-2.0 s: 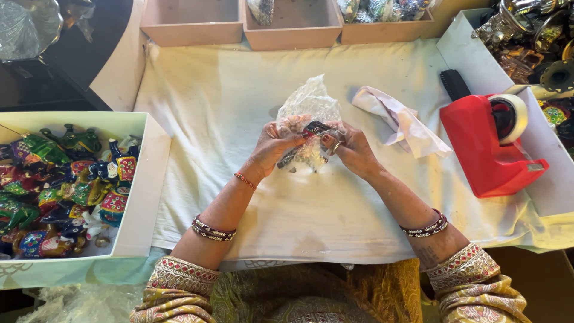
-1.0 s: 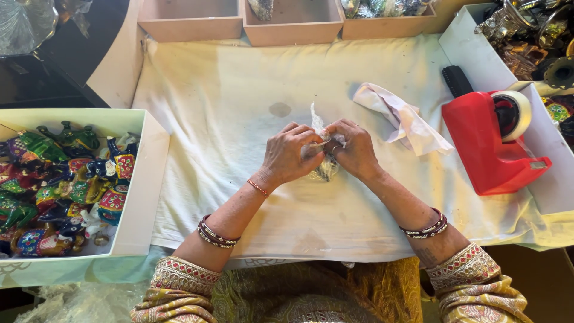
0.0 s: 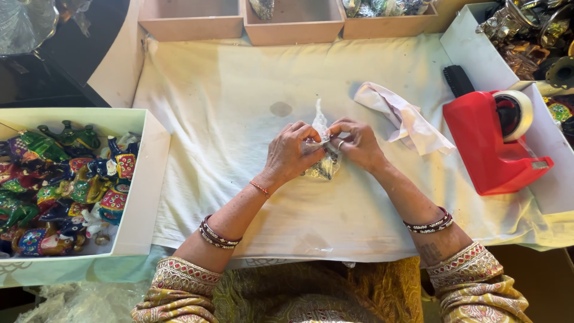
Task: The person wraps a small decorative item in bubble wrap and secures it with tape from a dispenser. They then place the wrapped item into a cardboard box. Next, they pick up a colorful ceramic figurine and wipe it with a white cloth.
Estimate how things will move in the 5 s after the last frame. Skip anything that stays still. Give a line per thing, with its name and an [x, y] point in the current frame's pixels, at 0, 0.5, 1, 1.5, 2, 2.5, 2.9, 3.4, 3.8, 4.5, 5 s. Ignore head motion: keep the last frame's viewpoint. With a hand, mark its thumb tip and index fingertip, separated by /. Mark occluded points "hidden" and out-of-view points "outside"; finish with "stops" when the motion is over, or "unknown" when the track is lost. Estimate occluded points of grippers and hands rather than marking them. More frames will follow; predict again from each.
bubble-wrapped elephant figurine: [323, 153] [327, 154] [319, 148] [322, 147] [322, 148] [323, 148] [315, 149] [312, 142] [313, 135] stops
left hand: [322, 153]/[315, 141] [318, 155]/[320, 148] [319, 154]/[308, 124] [320, 152]/[313, 138] [311, 139]/[312, 137] [318, 146]/[316, 147] [314, 147]/[299, 118] [315, 149]/[317, 116] [312, 144]/[317, 130] [309, 142]/[316, 133] [311, 142]/[301, 107]
right hand: [334, 139]/[327, 134] [333, 145]/[334, 100] [334, 142]/[331, 134] [340, 139]/[337, 132] [335, 140]/[339, 133] [336, 141]/[336, 135] [334, 144]/[331, 138] [330, 143]/[326, 139] [321, 139]/[321, 138] [318, 144]/[325, 140] [318, 149]/[323, 141]

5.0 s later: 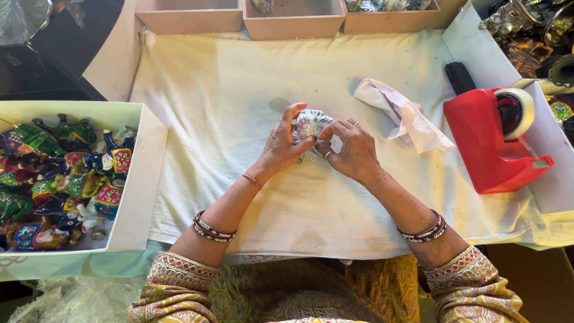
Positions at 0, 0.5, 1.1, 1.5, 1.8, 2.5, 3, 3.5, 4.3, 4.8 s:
bubble-wrapped elephant figurine: [310, 132] [297, 113] [307, 121] [306, 116] [298, 107] [318, 122] [317, 124] stops
left hand: [313, 139]/[303, 103] [295, 119]/[292, 102] [311, 136]/[312, 122] [307, 136]/[307, 116] [302, 124]/[297, 106] [312, 136]/[318, 128] [312, 135]/[306, 98] [311, 135]/[318, 125] [311, 133]/[314, 125] [314, 141]/[315, 126]
right hand: [320, 146]/[325, 139] [337, 127]/[338, 119] [321, 140]/[319, 133] [328, 128]/[330, 125] [335, 120]/[338, 110] [318, 137]/[329, 121] [318, 136]/[330, 124] [319, 138]/[332, 127] [315, 146]/[332, 115] [316, 149]/[331, 114]

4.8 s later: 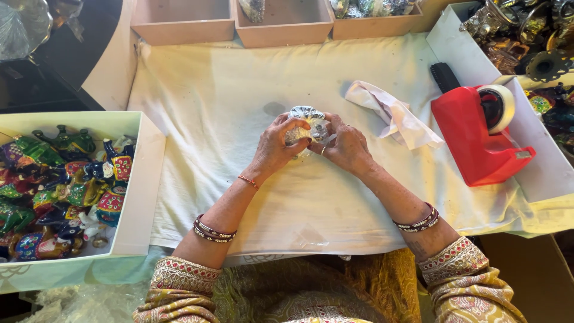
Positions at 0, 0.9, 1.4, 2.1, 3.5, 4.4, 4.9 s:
strip of clear tape: hidden hidden hidden [512, 130] [522, 161] [360, 152] [315, 135]
right hand: [310, 149]/[322, 115] [387, 94]/[389, 97] [537, 120]/[539, 126] [516, 134]/[514, 134] [527, 159]/[527, 160] [359, 155]/[362, 151] [317, 140]/[321, 137]

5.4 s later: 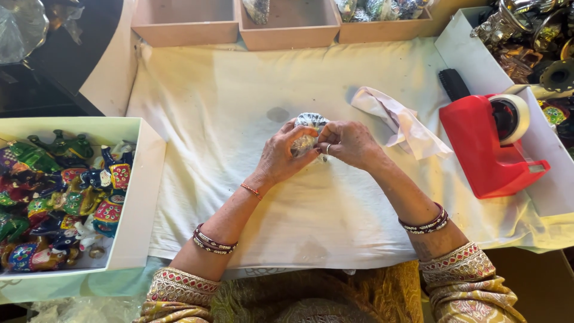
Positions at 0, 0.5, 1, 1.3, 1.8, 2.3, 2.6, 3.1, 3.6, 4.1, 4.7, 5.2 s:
bubble-wrapped elephant figurine: [309, 133] [315, 136] [315, 137] [316, 138] [316, 138] [313, 138] [311, 139] [296, 125] [303, 121] [326, 116] [321, 130] [372, 82]
left hand: [318, 151]/[315, 134] [312, 148]/[316, 134] [313, 148]/[315, 134] [314, 149]/[317, 134] [314, 149]/[317, 135] [313, 149]/[316, 135] [312, 150]/[316, 135] [289, 126]/[291, 116] [295, 130]/[284, 103] [290, 126]/[279, 109] [296, 132]/[298, 121] [344, 135]/[338, 114]
right hand: [319, 148]/[323, 144] [328, 147]/[331, 143] [339, 146]/[327, 144] [330, 140]/[330, 142] [330, 148]/[329, 145] [331, 148]/[329, 145] [330, 144]/[328, 145] [318, 140]/[325, 122] [304, 159]/[316, 122] [346, 119]/[333, 116] [339, 124]/[331, 119] [382, 101]/[378, 93]

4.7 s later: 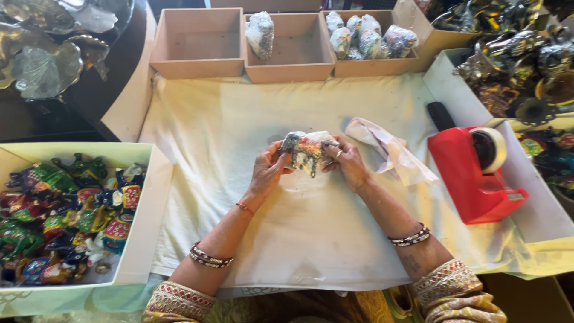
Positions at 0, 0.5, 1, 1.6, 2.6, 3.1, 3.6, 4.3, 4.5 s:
bubble-wrapped elephant figurine: [309, 150] [358, 104] [360, 20] outside [373, 7] [369, 9] [367, 26] stops
white cloth: [392, 150] [392, 150] [392, 150] [392, 150] [392, 150] [392, 150] [392, 150] [330, 151] [330, 161]
left hand: [289, 152]/[291, 141] [333, 155]/[328, 135] [335, 160]/[331, 143] [336, 155]/[332, 138] [335, 156]/[330, 140] [334, 156]/[329, 140] [333, 159]/[328, 142] [289, 159]/[286, 147] [284, 157]/[280, 142]
right hand: [327, 145]/[321, 140] [367, 124]/[364, 117] [377, 56]/[379, 50] [403, 7]/outside [384, 31]/[392, 22] [389, 37]/[390, 32] [382, 42]/[380, 37] [310, 125]/[311, 118] [298, 158]/[302, 133]

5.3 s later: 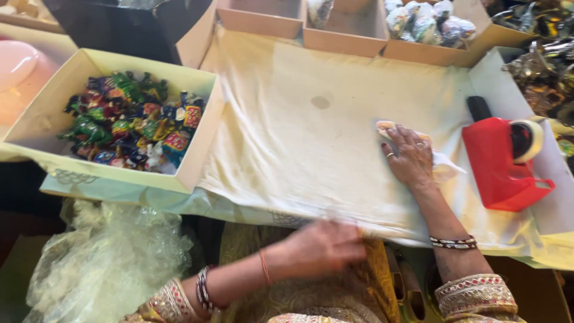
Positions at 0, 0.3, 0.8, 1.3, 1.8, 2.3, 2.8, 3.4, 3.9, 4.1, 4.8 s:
white cloth: [417, 153] [427, 158] [435, 161] [438, 158] [369, 143] [362, 144] [361, 146] [372, 133] [365, 134] [367, 135] [367, 130]
dark blue figurine with red saddle: [188, 115] [188, 115] [188, 115] [188, 115] [188, 115] [214, 114] [215, 51] [351, 110] [356, 110] [362, 111] [354, 110]
left hand: [344, 256]/[359, 250] [285, 153]/[282, 124] [327, 282]/[347, 268] [310, 180]/[308, 153] [332, 266]/[343, 234] [203, 125]/[202, 90] [210, 63]/[199, 45] [345, 107]/[338, 107] [349, 114]/[335, 115] [355, 127]/[345, 119] [358, 139]/[357, 138]
right hand: [384, 148]/[389, 129] [393, 152]/[399, 134] [399, 154]/[406, 137] [425, 149]/[427, 143] [329, 146]/[326, 127] [331, 147]/[326, 128] [330, 145]/[325, 132] [381, 123]/[374, 114] [374, 122]/[370, 105] [376, 122]/[369, 102] [381, 118]/[373, 107]

